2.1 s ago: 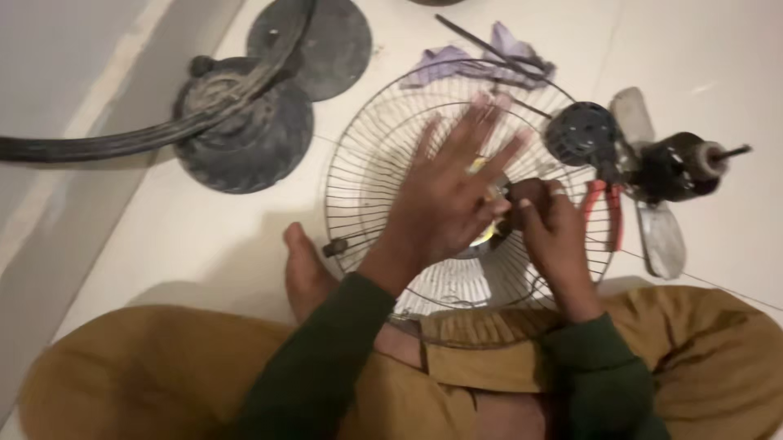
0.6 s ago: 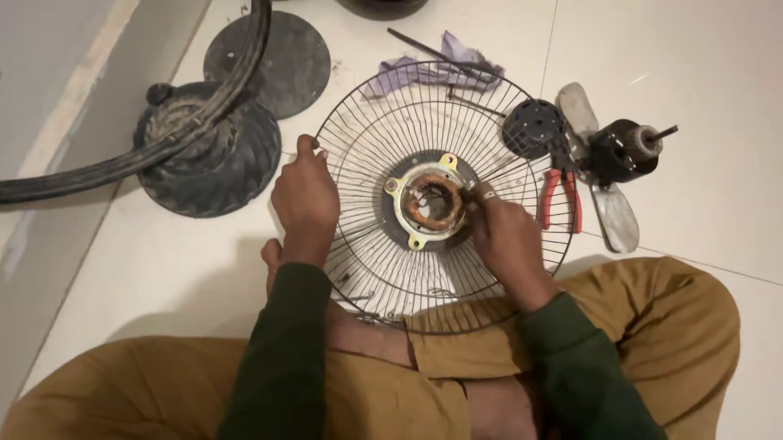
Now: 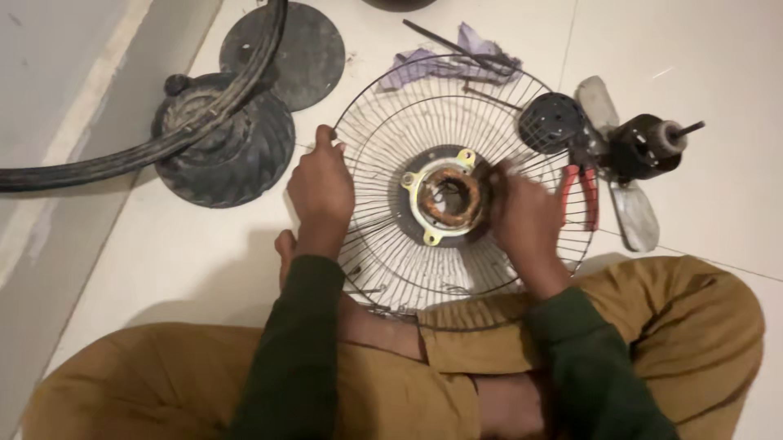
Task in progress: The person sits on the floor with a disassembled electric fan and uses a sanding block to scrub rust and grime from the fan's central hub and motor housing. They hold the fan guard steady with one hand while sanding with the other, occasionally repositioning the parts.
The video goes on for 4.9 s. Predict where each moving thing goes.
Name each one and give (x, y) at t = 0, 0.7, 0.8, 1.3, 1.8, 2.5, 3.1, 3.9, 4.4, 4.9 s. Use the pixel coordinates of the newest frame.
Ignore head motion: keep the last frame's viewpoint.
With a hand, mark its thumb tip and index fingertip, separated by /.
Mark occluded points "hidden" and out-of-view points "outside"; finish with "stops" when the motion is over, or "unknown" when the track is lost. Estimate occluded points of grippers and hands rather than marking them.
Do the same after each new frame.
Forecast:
wire fan guard with motor hub: (449, 198) (454, 199) (456, 196) (460, 193) (460, 192) (460, 200) (466, 195) (476, 202) stops
small brown sanding block: (495, 193) (492, 202) (513, 175) (506, 192) (496, 177) (496, 200) (499, 180) (586, 259) (586, 293) (565, 331)
left hand: (339, 146)/(330, 141) (346, 147)/(338, 142) (347, 148)/(339, 142) (352, 147)/(344, 142) (351, 146)/(343, 141) (344, 160)/(339, 159) (355, 159)/(351, 157) (378, 187)/(346, 162) (468, 258)/(453, 213) (501, 301)/(490, 245)
right hand: (493, 180)/(496, 177) (502, 189)/(503, 187) (513, 186)/(508, 182) (514, 185)/(514, 178) (502, 169)/(506, 163) (495, 181)/(503, 180) (499, 171)/(506, 169) (584, 266)/(598, 258) (588, 304)/(600, 294) (564, 330)/(563, 319)

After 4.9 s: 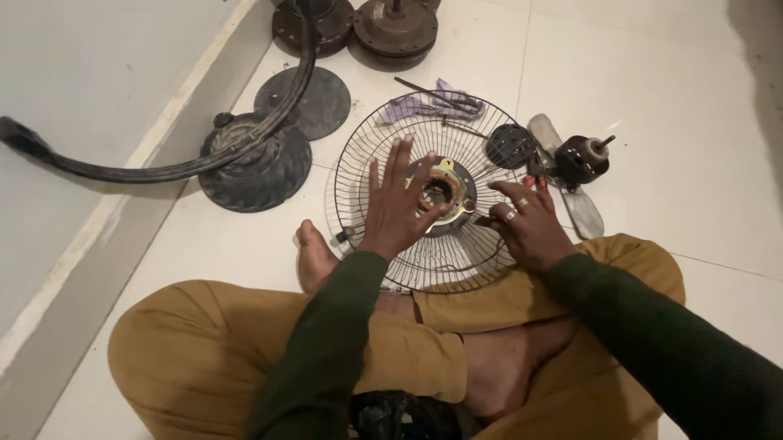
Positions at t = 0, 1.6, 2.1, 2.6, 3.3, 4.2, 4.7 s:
wire fan guard with motor hub: (438, 193) (438, 193) (438, 193) (438, 193) (438, 193) (456, 188) (460, 187)
small brown sanding block: (493, 224) hidden hidden hidden (506, 142) (462, 168) (471, 139)

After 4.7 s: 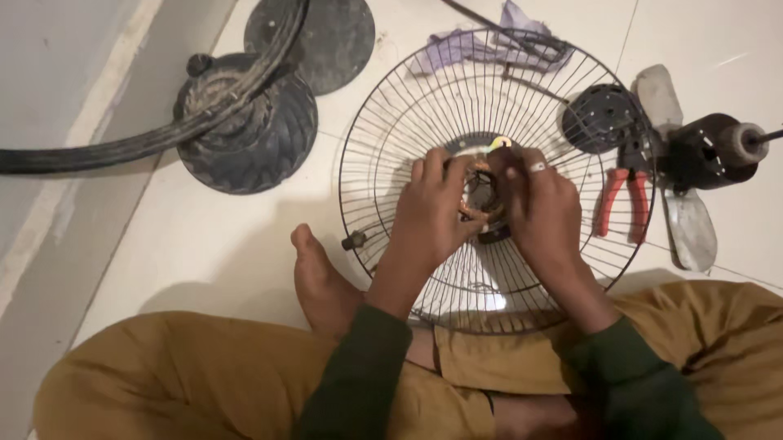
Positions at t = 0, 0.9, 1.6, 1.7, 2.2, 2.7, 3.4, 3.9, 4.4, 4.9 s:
wire fan guard with motor hub: (487, 188) (482, 193) (483, 194) (487, 191) (487, 191) (489, 194) (489, 194) (495, 196) (506, 199) (502, 196)
small brown sanding block: (503, 167) (495, 207) (501, 223) (519, 201) (519, 201) (519, 198) (521, 213) (526, 213) stops
left hand: (480, 226)/(468, 161) (475, 233)/(464, 171) (484, 233)/(471, 176) (485, 238)/(472, 179) (487, 238)/(471, 177) (492, 237)/(477, 183) (493, 238)/(478, 183) (496, 236)/(486, 180) (500, 234)/(504, 181) (503, 232)/(500, 182)
right hand: (513, 177)/(514, 160) (510, 217)/(506, 172) (515, 216)/(520, 184) (521, 212)/(527, 180) (518, 216)/(519, 185) (513, 215)/(522, 191) (513, 225)/(522, 200) (515, 223)/(525, 198) (527, 222)/(532, 209) (540, 217)/(545, 204)

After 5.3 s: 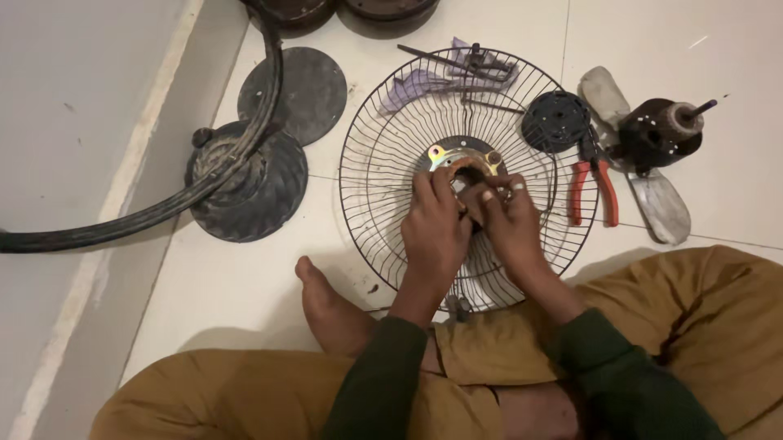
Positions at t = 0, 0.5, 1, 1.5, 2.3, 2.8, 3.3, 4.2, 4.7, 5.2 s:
wire fan guard with motor hub: (465, 183) (468, 189) (442, 192) (439, 200) (437, 198) (436, 196) stops
small brown sanding block: (476, 200) (477, 203) (462, 215) (469, 208) (464, 209) (461, 210) (468, 203) (473, 207) (480, 212) (479, 217)
left hand: (465, 212)/(443, 167) (359, 180)/(324, 151) (335, 267)/(360, 245) (332, 208)/(303, 197) (340, 207)/(326, 189) (342, 205)/(326, 188) (343, 201)/(329, 181) (331, 199)/(323, 177) stops
right hand: (489, 188)/(491, 179) (488, 194)/(486, 185) (473, 206)/(469, 199) (479, 202)/(478, 189) (479, 203)/(479, 188) (475, 199)/(476, 187) (472, 188)/(469, 181) (477, 208)/(480, 190) (487, 211)/(490, 200) (482, 220)/(486, 207)

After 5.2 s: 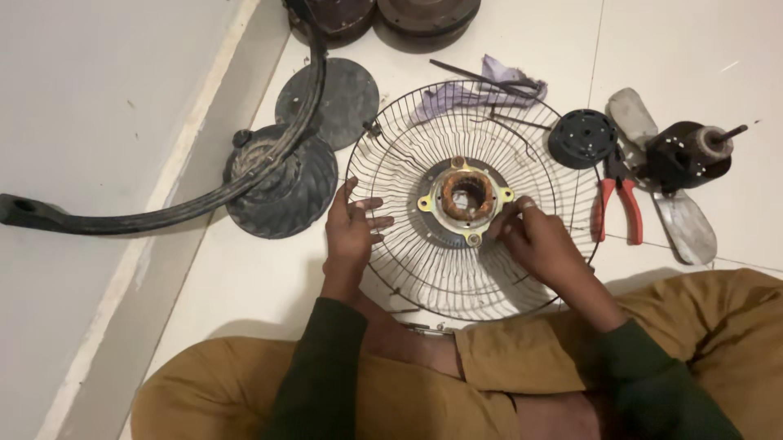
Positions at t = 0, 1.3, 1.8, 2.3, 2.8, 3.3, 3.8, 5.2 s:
wire fan guard with motor hub: (465, 199) (470, 198) (464, 200) (514, 126) (504, 164) (490, 174) (476, 162) (462, 195)
small brown sanding block: (503, 225) (536, 192) (609, 224) (714, 140) (715, 140) hidden hidden (665, 181)
left hand: (358, 204)/(354, 180) (367, 203)/(359, 183) (355, 198)/(375, 207) (348, 204)/(368, 168) (371, 204)/(379, 188) (370, 187)/(379, 168) (352, 183)/(378, 184) (352, 215)/(347, 221)
right hand: (506, 228)/(509, 216) (543, 188)/(545, 183) (625, 214)/(619, 199) (707, 145)/(685, 152) (708, 147)/(689, 152) (667, 151)/(654, 138) (660, 153)/(641, 153) (672, 181)/(671, 177)

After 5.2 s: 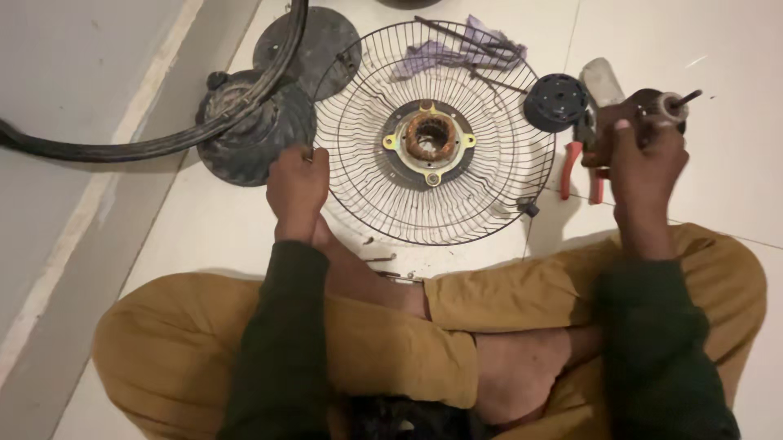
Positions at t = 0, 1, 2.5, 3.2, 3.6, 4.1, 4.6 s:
wire fan guard with motor hub: (429, 139) (404, 129) (430, 100) (440, 121) (423, 117) (415, 119) (432, 136)
small brown sanding block: (614, 127) (545, 219) (553, 215) (540, 210) (538, 185) (534, 204) (571, 168)
left hand: (320, 152)/(315, 161) (298, 143)/(314, 148) (336, 150)/(351, 132) (351, 148)/(364, 136) (343, 154)/(355, 146) (341, 148)/(348, 142) (349, 147)/(360, 141)
right hand: (620, 126)/(620, 124) (552, 215)/(565, 213) (566, 188)/(510, 245) (527, 176)/(504, 229) (516, 176)/(524, 183) (530, 227)/(542, 189) (572, 165)/(568, 152)

